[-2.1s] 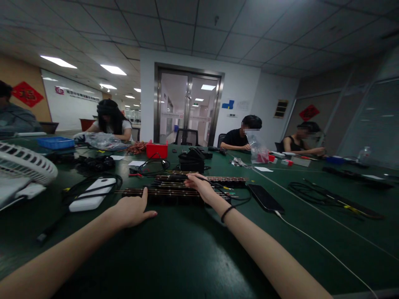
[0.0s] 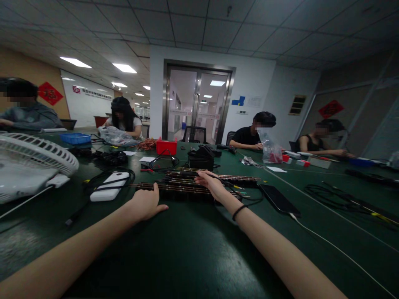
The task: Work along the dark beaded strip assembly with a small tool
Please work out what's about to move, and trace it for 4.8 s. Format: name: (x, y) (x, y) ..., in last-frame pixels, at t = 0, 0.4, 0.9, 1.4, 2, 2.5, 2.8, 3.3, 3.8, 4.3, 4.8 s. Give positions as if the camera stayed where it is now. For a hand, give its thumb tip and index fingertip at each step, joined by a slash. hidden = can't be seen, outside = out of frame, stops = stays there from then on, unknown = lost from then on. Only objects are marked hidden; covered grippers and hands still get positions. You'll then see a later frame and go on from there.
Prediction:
left hand: (166, 205)/(156, 184) (167, 205)/(156, 184) (167, 203)/(155, 183) (167, 204)/(156, 183) (167, 204)/(156, 183) (166, 204)/(157, 184) (167, 205)/(157, 184) (167, 205)/(156, 183) (171, 194)/(159, 177) (165, 178)/(159, 176) (170, 183)/(165, 176)

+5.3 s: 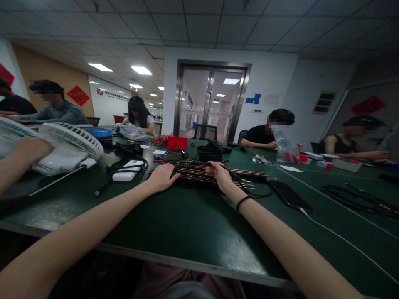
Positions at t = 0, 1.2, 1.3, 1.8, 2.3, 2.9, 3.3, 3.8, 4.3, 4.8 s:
left hand: (179, 174)/(175, 169) (179, 174)/(175, 170) (180, 174)/(176, 169) (180, 174)/(176, 170) (180, 174)/(176, 171) (179, 173)/(176, 167) (181, 174)/(178, 167) (181, 176)/(179, 168) (171, 169)/(172, 168) (180, 174)/(176, 171)

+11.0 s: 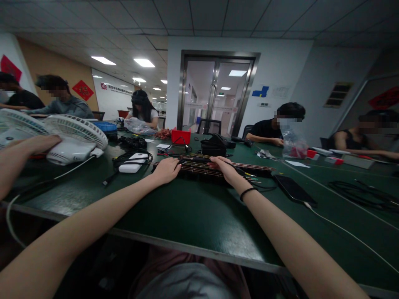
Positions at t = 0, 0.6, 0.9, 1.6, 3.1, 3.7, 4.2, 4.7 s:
left hand: (179, 165)/(180, 164) (180, 165)/(180, 163) (180, 165)/(181, 162) (184, 166)/(180, 159) (187, 171)/(182, 162) stops
right hand: (208, 159)/(210, 161) (209, 159)/(210, 160) (209, 159)/(210, 161) (208, 159)/(210, 161) (209, 159)/(211, 161) (208, 159)/(210, 160) (212, 157)/(213, 157) (216, 155)/(217, 155)

